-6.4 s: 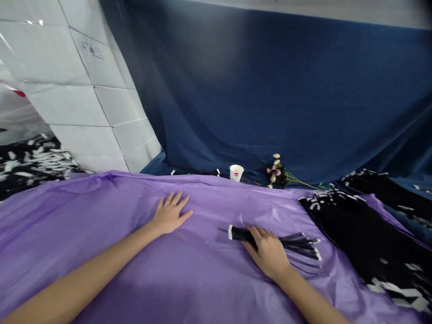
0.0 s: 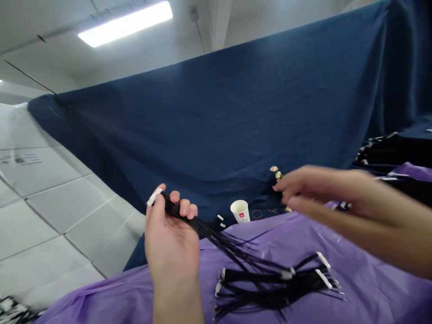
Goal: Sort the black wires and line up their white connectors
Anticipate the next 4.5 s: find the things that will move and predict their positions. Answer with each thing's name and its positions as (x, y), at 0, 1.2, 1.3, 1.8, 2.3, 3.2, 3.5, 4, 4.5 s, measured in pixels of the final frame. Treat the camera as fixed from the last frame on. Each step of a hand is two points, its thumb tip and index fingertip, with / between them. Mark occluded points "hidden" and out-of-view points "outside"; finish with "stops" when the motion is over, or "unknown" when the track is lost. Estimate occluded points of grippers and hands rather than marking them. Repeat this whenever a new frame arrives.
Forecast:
black wire harness with white connectors: (209, 233) (198, 225) (200, 225) (258, 252) (256, 256) (241, 238) (236, 242) stops
left hand: (166, 194)/(164, 189) (159, 196)/(158, 189) (182, 194)/(181, 188) (244, 205)/(248, 206) (247, 205)/(254, 215) (217, 192)/(219, 200) (216, 194)/(218, 203) (203, 202)/(211, 208) (214, 207)/(220, 211)

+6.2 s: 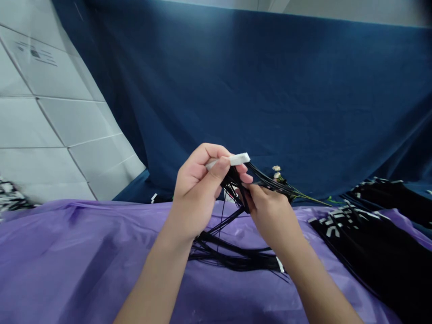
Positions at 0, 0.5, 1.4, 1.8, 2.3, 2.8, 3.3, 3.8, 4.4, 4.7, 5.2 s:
black wire harness with white connectors: (242, 191) (241, 184) (239, 191) (248, 194) (251, 193) (253, 193) (242, 182) (244, 183) (240, 186) (245, 192) (258, 194)
left hand: (233, 155)/(234, 163) (219, 148)/(222, 156) (230, 154)/(234, 163) (244, 161)/(247, 171) (245, 160)/(246, 169) (243, 159)/(245, 168) (217, 149)/(221, 155) (217, 150)/(219, 156) (213, 150)/(215, 155) (224, 154)/(227, 159) (236, 158)/(239, 165)
right hand: (243, 190)/(238, 182) (244, 188)/(247, 199) (237, 197)/(242, 201) (245, 189)/(242, 191) (259, 185)/(260, 186) (254, 188)/(255, 190) (265, 175)/(271, 179) (291, 176)/(302, 175) (252, 207)/(259, 220) (249, 198)/(245, 202) (269, 172)/(257, 178)

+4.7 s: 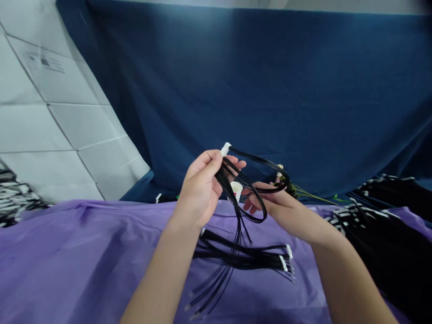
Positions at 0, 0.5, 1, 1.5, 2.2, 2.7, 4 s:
black wire harness with white connectors: (244, 191) (257, 192) (309, 221) (304, 219) (278, 210) (279, 196) (268, 189)
left hand: (224, 153)/(226, 158) (235, 157)/(239, 164) (264, 218)/(270, 182) (265, 292)/(262, 224) (254, 185)/(261, 198) (255, 167)/(254, 187) (242, 157)/(243, 173)
right hand: (250, 197)/(245, 201) (269, 170)/(257, 177) (292, 177)/(287, 172) (303, 177)/(295, 171) (283, 177)/(272, 178) (268, 177)/(262, 176) (249, 192)/(253, 197)

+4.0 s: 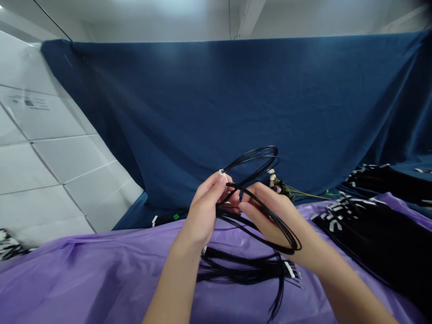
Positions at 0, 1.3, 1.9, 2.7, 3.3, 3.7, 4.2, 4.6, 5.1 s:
black wire harness with white connectors: (257, 200) (254, 204) (254, 205) (252, 204) (253, 207) (254, 207) (254, 212) (254, 211) (248, 197)
left hand: (229, 173)/(232, 188) (232, 178)/(234, 193) (234, 180)/(236, 193) (233, 180)/(235, 193) (238, 183)/(237, 196) (237, 184)/(238, 199) (242, 187)/(240, 203) (240, 188)/(238, 201) (219, 177)/(222, 184)
right hand: (240, 204)/(245, 209) (265, 193)/(262, 195) (264, 194)/(261, 196) (268, 189)/(261, 190) (272, 191)/(261, 192) (265, 192)/(260, 194) (255, 197)/(250, 201) (254, 198)/(250, 200) (254, 198)/(266, 219)

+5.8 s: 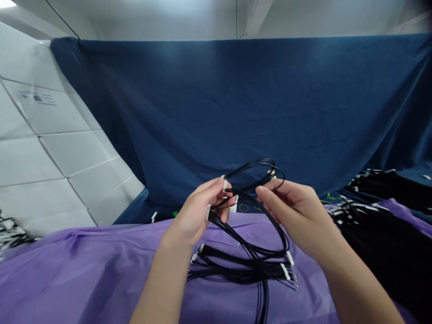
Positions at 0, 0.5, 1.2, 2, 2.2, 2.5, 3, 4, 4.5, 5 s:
left hand: (226, 178)/(231, 192) (229, 179)/(230, 196) (230, 179)/(235, 193) (233, 179)/(237, 195) (233, 179)/(238, 194) (229, 178)/(234, 193) (225, 177)/(230, 191) (230, 180)/(232, 196) (235, 184)/(239, 200) (237, 185)/(241, 204)
right hand: (256, 188)/(260, 204) (251, 194)/(262, 212) (235, 219)/(233, 225) (232, 217)/(234, 221) (230, 215)/(236, 224) (240, 206)/(246, 213) (287, 176)/(277, 169) (276, 195)/(282, 192) (256, 202)/(255, 206) (258, 202)/(255, 205)

